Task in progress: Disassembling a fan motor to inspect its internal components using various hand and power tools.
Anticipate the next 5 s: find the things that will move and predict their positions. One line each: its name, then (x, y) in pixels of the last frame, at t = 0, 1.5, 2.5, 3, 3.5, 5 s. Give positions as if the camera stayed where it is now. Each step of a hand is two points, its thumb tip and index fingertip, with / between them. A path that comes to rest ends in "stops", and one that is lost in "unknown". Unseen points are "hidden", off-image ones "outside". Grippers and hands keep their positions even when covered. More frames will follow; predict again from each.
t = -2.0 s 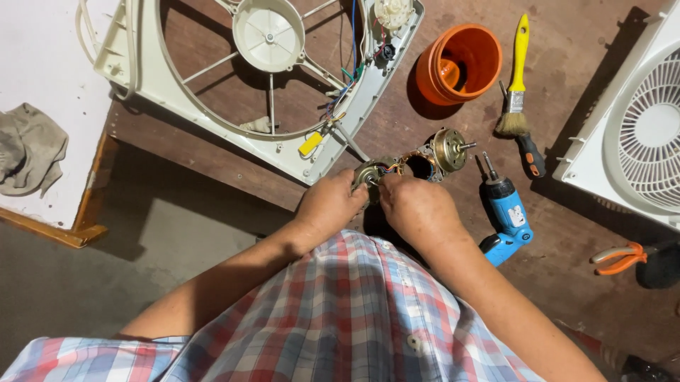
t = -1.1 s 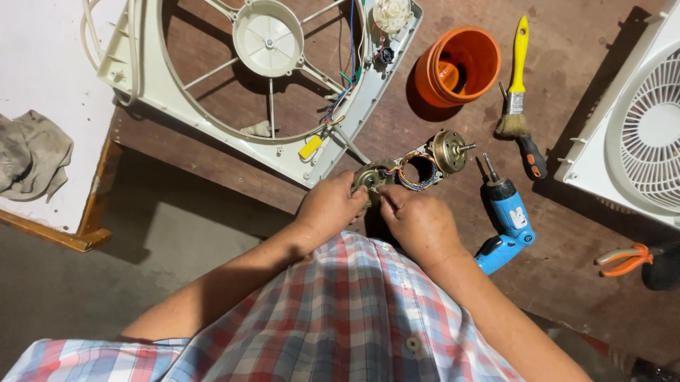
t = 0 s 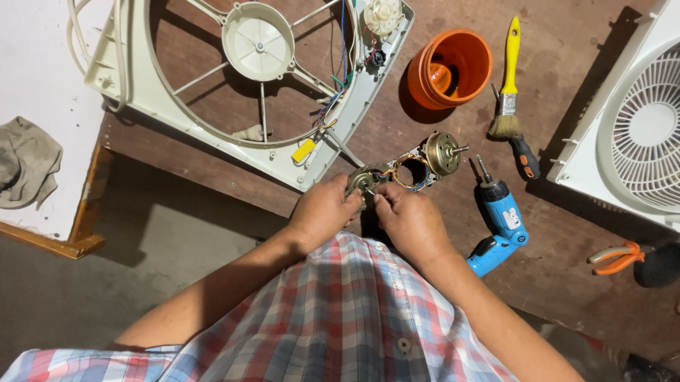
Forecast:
metal motor end cap: (363, 184) (361, 187) (361, 174) (357, 164) stops
motor rotor with shaft and end cap: (441, 153) (441, 153) (441, 159) (431, 184) (428, 198) (439, 210)
motor stator with copper windings: (411, 172) (411, 172) (403, 168) stops
cotton swab: (371, 192) (431, 208) hidden hidden hidden hidden
left hand: (360, 189)/(351, 199) (364, 198)/(353, 203) (360, 178)/(349, 175) (354, 158)/(343, 155) (406, 215)/(403, 190) (444, 229)/(425, 202)
right hand: (378, 199)/(374, 195) (441, 221)/(434, 221) (447, 186)/(441, 143) (432, 205)/(438, 175) (424, 222)/(436, 196) (450, 226)/(430, 183)

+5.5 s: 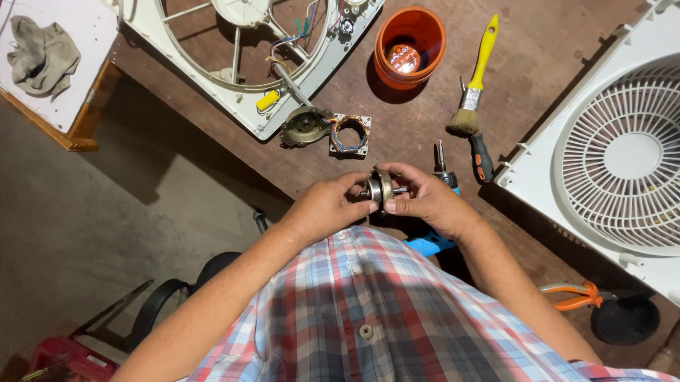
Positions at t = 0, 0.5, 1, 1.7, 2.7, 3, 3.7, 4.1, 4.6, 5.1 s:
left hand: (375, 207)/(368, 177) (371, 208)/(370, 176) (373, 204)/(370, 182) (371, 195)/(371, 186) (378, 186)/(377, 184) (369, 178)/(376, 179) (373, 202)/(376, 182) (376, 194)/(377, 195) (362, 182)/(366, 182) (359, 190)/(369, 180)
right hand: (384, 207)/(381, 166) (384, 205)/(380, 165) (384, 204)/(381, 165) (383, 206)/(379, 166) (382, 213)/(379, 169) (383, 206)/(379, 168) (386, 204)/(381, 170) (389, 203)/(383, 169) (389, 202)/(383, 169) (398, 193)/(389, 164)

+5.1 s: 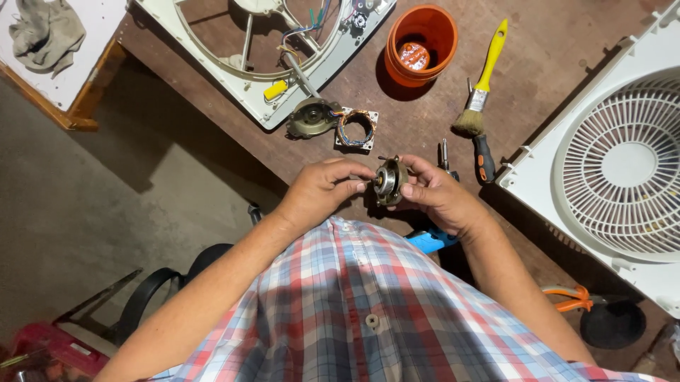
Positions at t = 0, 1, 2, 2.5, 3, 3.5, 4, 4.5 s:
left hand: (363, 185)/(374, 174) (386, 193)/(384, 165) (385, 199)/(382, 173) (377, 178)/(382, 178) (371, 175)/(377, 181) (378, 180)/(379, 190) (372, 177)/(373, 196) (362, 194)/(368, 183)
right hand: (400, 189)/(392, 161) (399, 189)/(391, 161) (392, 198)/(388, 166) (388, 200)/(383, 167) (390, 202)/(384, 170) (394, 187)/(386, 168) stops

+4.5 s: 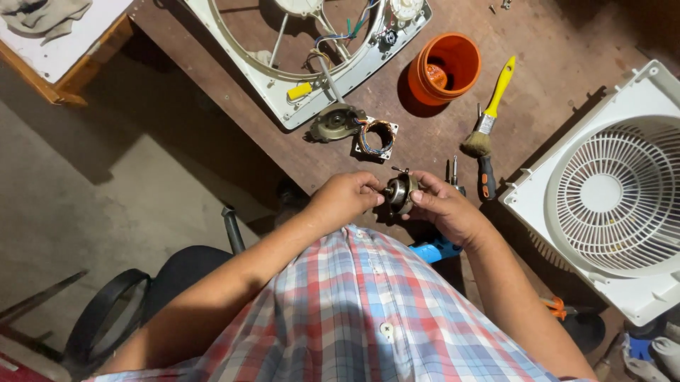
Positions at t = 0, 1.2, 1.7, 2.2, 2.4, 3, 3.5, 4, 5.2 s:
left hand: (378, 200)/(382, 190) (385, 188)/(381, 182) (384, 184)/(383, 185) (379, 191)/(382, 185) (375, 190)/(380, 187) (376, 190)/(381, 189) (374, 188)/(379, 188) (374, 191)/(380, 189) (380, 196)/(385, 189)
right hand: (411, 193)/(402, 176) (411, 201)/(408, 191) (410, 200)/(403, 199) (403, 212)/(404, 206) (400, 212)/(404, 207) (409, 210)/(400, 215) (411, 204)/(396, 215) (410, 210)/(400, 216) (404, 210)/(402, 210)

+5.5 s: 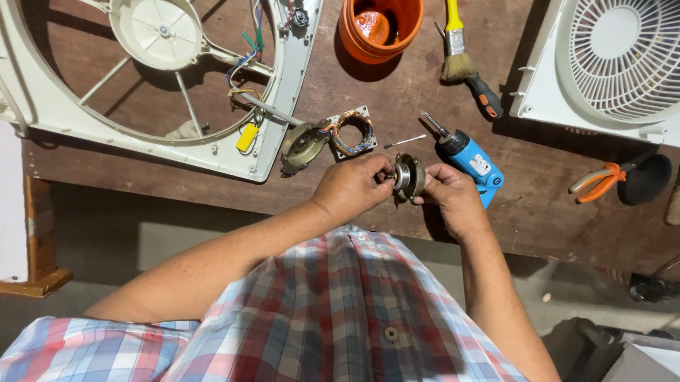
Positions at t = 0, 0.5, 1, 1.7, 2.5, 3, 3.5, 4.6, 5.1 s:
left hand: (394, 184)/(391, 172) (393, 180)/(390, 170) (372, 185)/(369, 173) (328, 78)/(327, 88) (375, 148)/(366, 147) (397, 180)/(391, 171) (398, 185)/(392, 175) (397, 187)/(390, 177) (395, 185)/(383, 184)

